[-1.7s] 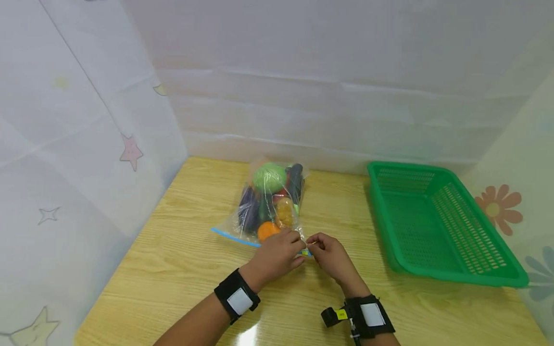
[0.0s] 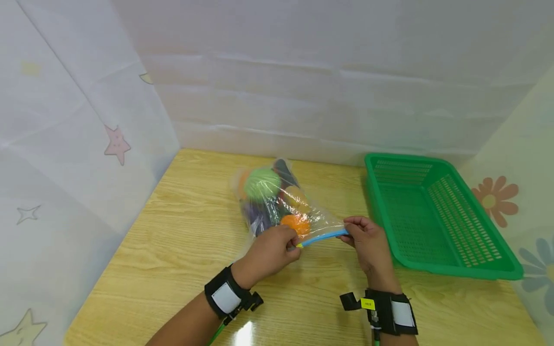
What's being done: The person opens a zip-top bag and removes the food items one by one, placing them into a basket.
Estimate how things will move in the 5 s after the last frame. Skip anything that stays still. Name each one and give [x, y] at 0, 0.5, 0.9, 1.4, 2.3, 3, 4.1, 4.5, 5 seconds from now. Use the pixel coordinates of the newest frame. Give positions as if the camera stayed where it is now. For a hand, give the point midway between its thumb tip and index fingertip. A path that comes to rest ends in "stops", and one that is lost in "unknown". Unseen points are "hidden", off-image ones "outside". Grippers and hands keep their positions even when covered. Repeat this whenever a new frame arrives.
clear zip-top bag with blue zipper: [280, 206] [292, 210] [294, 214] [298, 214] [299, 220] [291, 223] stops
orange: [295, 225] [310, 225] [312, 227] [318, 227] [325, 238] [328, 237] [322, 243] [323, 248] [369, 205]
yellow-brown pear: [296, 199] [308, 198] [310, 200] [315, 201] [322, 210] [316, 219] stops
long slender eggplant: [287, 175] [295, 176] [296, 177] [296, 179] [301, 185] [294, 194] stops
plump dark eggplant: [260, 217] [276, 224] [279, 229] [278, 221] [278, 231] [300, 255] stops
long red pepper: [284, 192] [289, 197] [294, 202] [297, 204] [303, 210] [298, 214] stops
green cabbage: [262, 185] [273, 186] [274, 190] [276, 192] [280, 199] [274, 203] stops
left hand: [300, 250] [274, 261] [268, 277] [310, 256] [320, 246] [297, 220] [302, 224] stops
right hand: [351, 223] [370, 217] [374, 216] [373, 219] [355, 240] [365, 236] [322, 245] [324, 250] [380, 211]

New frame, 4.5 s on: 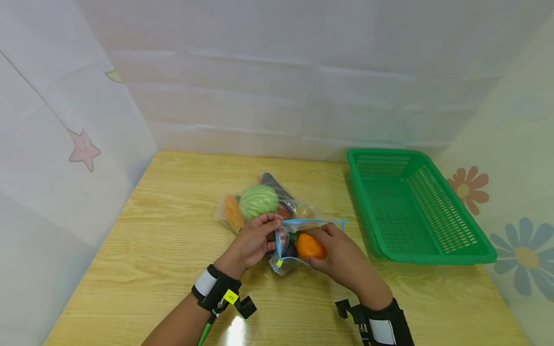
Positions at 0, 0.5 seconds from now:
orange: [311, 246] [354, 200]
right hand: [312, 247] [365, 205]

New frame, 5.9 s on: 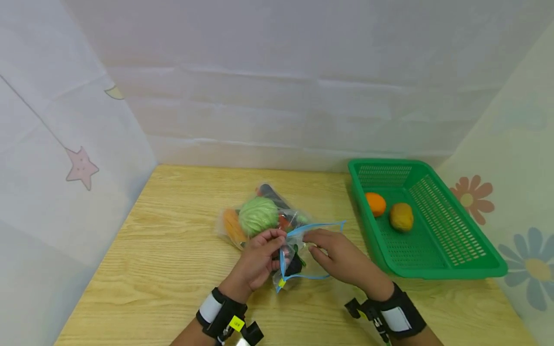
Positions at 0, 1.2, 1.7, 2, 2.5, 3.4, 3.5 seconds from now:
long slender eggplant: [280, 205] [282, 204] [294, 220] [312, 248] [350, 261] [406, 200] [399, 200]
right hand: [312, 248] [309, 224] [307, 242] [319, 250] [368, 271] [413, 199] [407, 199]

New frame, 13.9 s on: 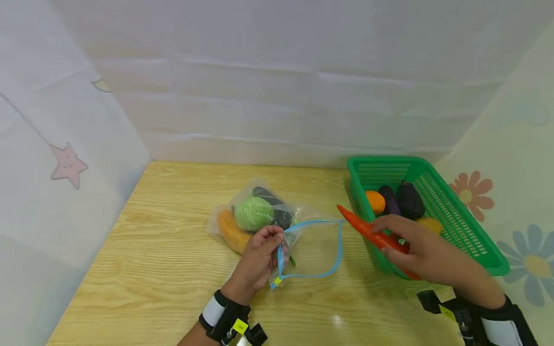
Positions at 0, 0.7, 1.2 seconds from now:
long red pepper: [379, 240] [410, 205] hidden
right hand: [383, 241] [407, 197] unknown

